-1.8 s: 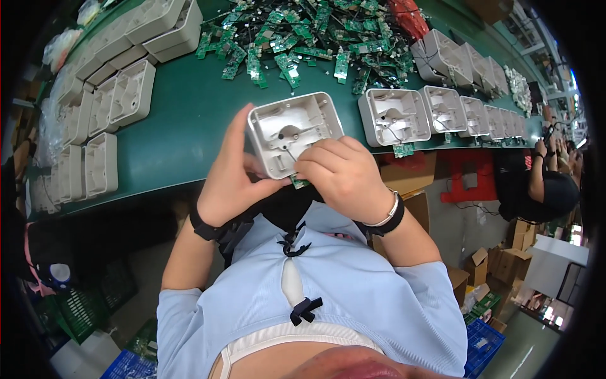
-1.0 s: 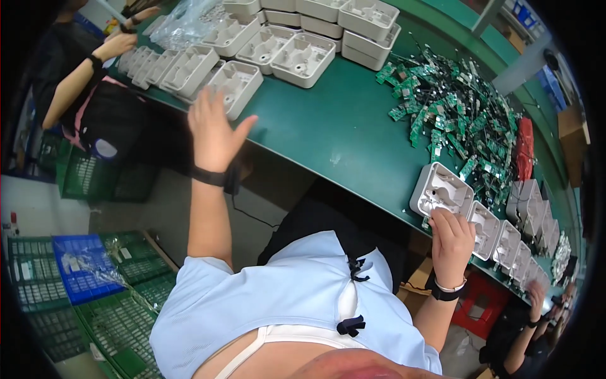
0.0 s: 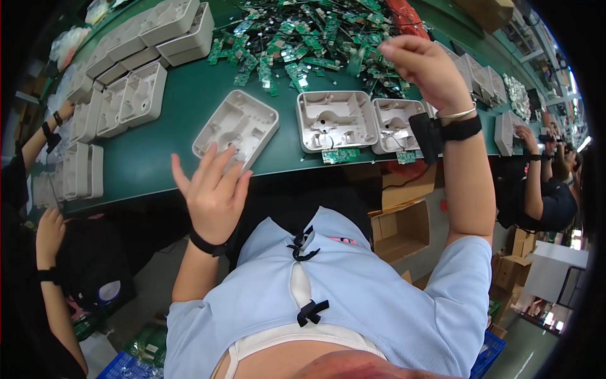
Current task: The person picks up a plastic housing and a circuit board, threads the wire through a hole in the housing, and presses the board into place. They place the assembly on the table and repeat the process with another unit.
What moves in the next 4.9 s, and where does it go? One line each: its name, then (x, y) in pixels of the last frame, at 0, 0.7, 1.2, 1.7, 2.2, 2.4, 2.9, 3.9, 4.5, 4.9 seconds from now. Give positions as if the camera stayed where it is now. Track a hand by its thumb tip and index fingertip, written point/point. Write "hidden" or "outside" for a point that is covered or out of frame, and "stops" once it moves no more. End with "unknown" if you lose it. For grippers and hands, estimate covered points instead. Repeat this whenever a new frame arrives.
white plastic housing: (236, 130) (216, 132) (215, 144) (214, 139) (215, 147) (215, 148) (216, 147) stops
green circuit board with wire: hidden (314, 90) (254, 115) (244, 113) (227, 117) (224, 118) (229, 123) (253, 128) (255, 175) (259, 168)
left hand: (244, 173)/(238, 168) (233, 173)/(170, 131) (233, 181)/(177, 144) (239, 181)/(181, 144) (236, 186)/(183, 145) (238, 186)/(184, 145) (240, 187)/(186, 144) (247, 191)/(193, 139) (241, 190)/(188, 140) (242, 193)/(188, 140)
right hand: (387, 56)/(382, 54) (264, 135)/(259, 126) (235, 155)/(229, 148) (230, 160)/(226, 156) (249, 134)/(245, 115) (244, 131)/(238, 104) (249, 128)/(246, 112) (258, 150)/(248, 132) (259, 181)/(257, 168) (265, 195)/(260, 185)

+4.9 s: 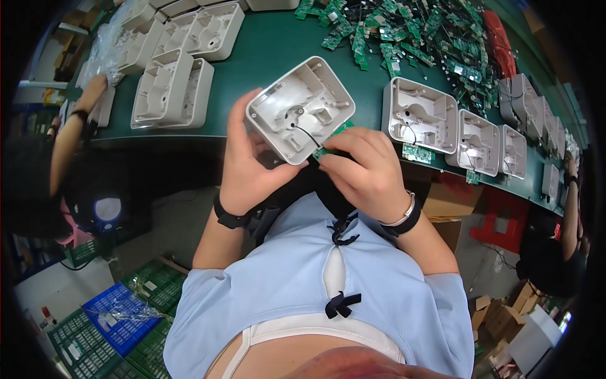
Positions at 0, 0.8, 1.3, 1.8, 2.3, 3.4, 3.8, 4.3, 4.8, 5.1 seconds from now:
white plastic housing: (421, 115) (421, 115) (421, 115) (443, 131) (491, 158) (545, 168) (546, 177) stops
white plastic housing: (300, 109) (335, 109) (333, 102) (355, 113) (433, 143) (521, 159) (526, 165) stops
white housing with wired board: (477, 143) (477, 143) (477, 138) (479, 146) (514, 168) (559, 181) (558, 189) stops
white housing with wired board: (512, 152) (512, 152) (512, 152) (525, 165) (541, 180) (568, 185) (565, 195) stops
white plastic housing: (161, 87) (161, 87) (161, 87) (161, 87) (161, 87) (161, 87) (161, 87) (161, 87) (223, 91) (243, 95)
green circuit board with wire: (418, 153) (418, 153) (418, 153) (438, 167) (485, 188) (539, 190) hidden hidden hidden hidden
green circuit board with wire: (331, 141) (312, 156) (322, 144) (341, 153) (418, 178) (517, 186) hidden hidden hidden hidden
left hand: (305, 162)/(260, 91) (295, 149)/(285, 73) (288, 135)/(292, 80) (307, 143)/(316, 92) (375, 173)/(399, 137) (497, 193)/(503, 174) (497, 192)/(504, 175) (197, 109)/(147, 95) (233, 130)/(180, 108) (274, 134)/(224, 117)
right hand: (329, 171)/(329, 160) (322, 160)/(316, 148) (442, 139)/(489, 123) (451, 148)/(495, 126) (489, 168)/(520, 149) (543, 187)/(552, 184) (533, 207)/(538, 200) (485, 151)/(485, 142) (389, 147)/(389, 137) (338, 158)/(335, 149)

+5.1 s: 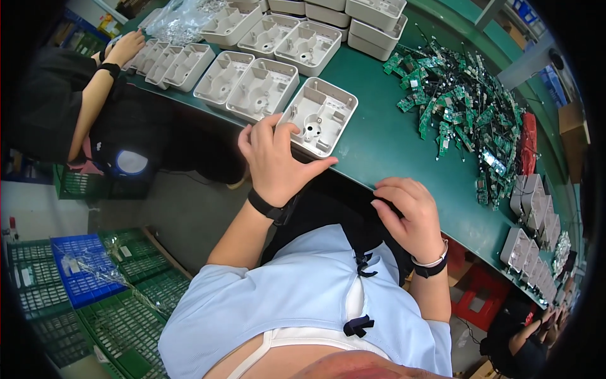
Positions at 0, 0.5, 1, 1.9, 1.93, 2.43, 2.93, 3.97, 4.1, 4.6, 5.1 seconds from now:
white plastic housing: (317, 117) (315, 116) (317, 122) (437, 190) (438, 190) (438, 185) (442, 197) (449, 206) (449, 208) (453, 211) (456, 211)
white plastic housing: (262, 90) (262, 90) (269, 94) (407, 149) (408, 151) stops
white plastic housing: (223, 79) (223, 79) (235, 79) (381, 111) (381, 110) (369, 108) stops
green circuit board with wire: hidden hidden hidden hidden hidden hidden (502, 169) hidden hidden hidden (491, 256)
left hand: (328, 162)/(294, 129) (316, 154)/(276, 110) (266, 119)/(243, 92) (382, 176)/(380, 135) (383, 176)/(381, 136) (414, 231)/(428, 214) (416, 231)/(421, 227) (411, 230)/(445, 189) (407, 231)/(447, 193) (417, 235)/(456, 176) (417, 233)/(461, 184)
right hand: (381, 203)/(382, 195) (342, 164)/(338, 134) (322, 172)/(333, 152) (425, 231)/(442, 211) (428, 230)/(445, 209) (490, 121)/(485, 129) (545, 150)/(543, 151) (510, 211)/(512, 199) (504, 226)/(507, 216) (493, 224)/(493, 214) (453, 230)/(458, 228)

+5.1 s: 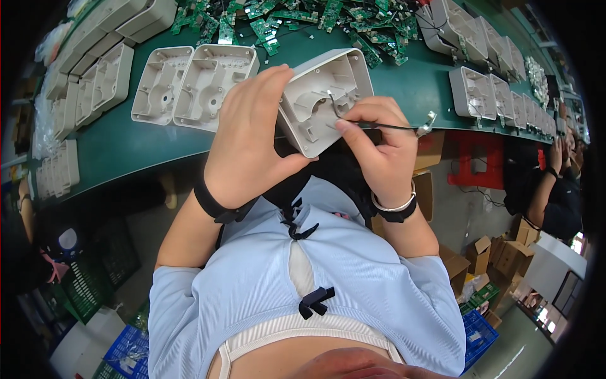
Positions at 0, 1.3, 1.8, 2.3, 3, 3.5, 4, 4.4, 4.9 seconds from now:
white plastic housing: (324, 100) (334, 100) (333, 97) (337, 100) (339, 94) (394, 108) (436, 92) (433, 87) (433, 87)
white plastic housing: (214, 86) (214, 86) (214, 86) (214, 86) (214, 86) (214, 86) (220, 80) (223, 89) (231, 99)
green circuit board with wire: (427, 123) (406, 123) (394, 119) (373, 132) (344, 149) (396, 152) (440, 128) (442, 122) (442, 122)
left hand: (305, 153)/(293, 68) (317, 151)/(302, 70) (313, 145)/(300, 66) (318, 147)/(303, 66) (325, 150)/(305, 64) (351, 148)/(348, 70) (247, 138)/(229, 119) (233, 143)/(224, 138) (234, 148)/(193, 94)
right hand: (345, 122)/(349, 117) (342, 123)/(346, 103) (414, 114)/(396, 97) (372, 141)/(369, 121) (346, 146)/(348, 127) (398, 149)/(399, 140) (445, 128)/(440, 116) (327, 81)/(322, 54) (337, 64)/(331, 57)

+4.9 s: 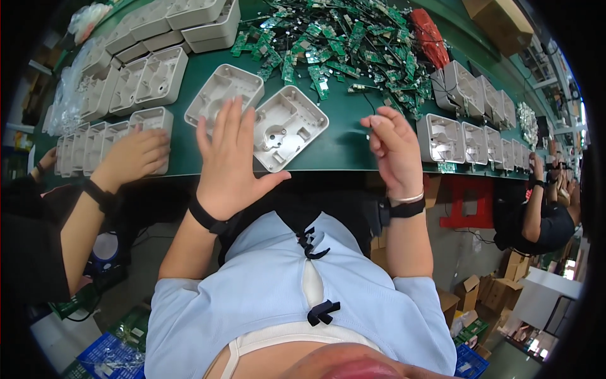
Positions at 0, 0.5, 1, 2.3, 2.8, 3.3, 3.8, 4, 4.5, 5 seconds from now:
white plastic housing: (287, 128) (302, 131) (314, 130) (319, 130) (315, 130) (315, 134) (311, 134) (309, 135) (378, 145) (399, 137)
green circuit board with wire: (388, 102) (400, 115) (367, 128) (373, 133) (355, 150) (333, 174) (322, 175) (318, 180) (375, 183) (395, 171)
left hand: (277, 172)/(255, 116) (292, 180)/(271, 114) (300, 174)/(290, 105) (305, 179)/(299, 111) (304, 177)/(290, 105) (305, 178)/(286, 106) (305, 179)/(281, 107) (308, 184)/(283, 108) (342, 184)/(328, 107) (234, 134)/(225, 114)
right hand: (374, 116)/(369, 109) (366, 129)/(360, 122) (325, 150)/(325, 141) (372, 140)/(346, 125) (358, 155)/(347, 151) (339, 180)/(335, 165) (331, 184)/(325, 172) (325, 175)/(325, 162) (379, 181)/(376, 172) (403, 170)/(399, 159)

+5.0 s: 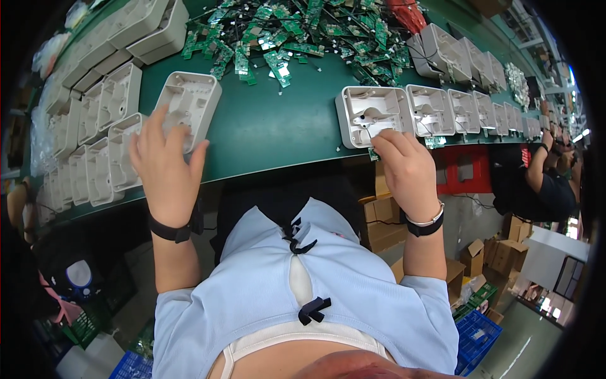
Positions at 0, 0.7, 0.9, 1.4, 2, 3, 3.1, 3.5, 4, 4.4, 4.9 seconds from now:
white plastic housing: (187, 109) (255, 127) (259, 127) (258, 129) (235, 130) (231, 137) (235, 138) (235, 139) (232, 140) (233, 140) (243, 145)
green circuit board with wire: hidden hidden hidden hidden (327, 51) (293, 128) (298, 126) (282, 119) (287, 126) (260, 173) (275, 169)
left hand: (196, 144)/(182, 125) (244, 173)/(240, 173) (246, 172)/(244, 173) (246, 173)/(220, 128) (235, 175)/(186, 116) (242, 184)/(188, 129) (242, 185)/(189, 128) (237, 186)/(187, 126) (238, 187)/(186, 127) (240, 187)/(189, 128) (246, 192)/(201, 127)
right hand: (384, 151)/(378, 140) (425, 45)/(423, 41) (421, 32)/(416, 31) outside (295, 73)/(289, 60) (248, 157)/(241, 150) (255, 156)/(248, 147) (283, 131)/(288, 103) (286, 136)/(290, 116) (266, 183)/(259, 166) (268, 181)/(265, 165)

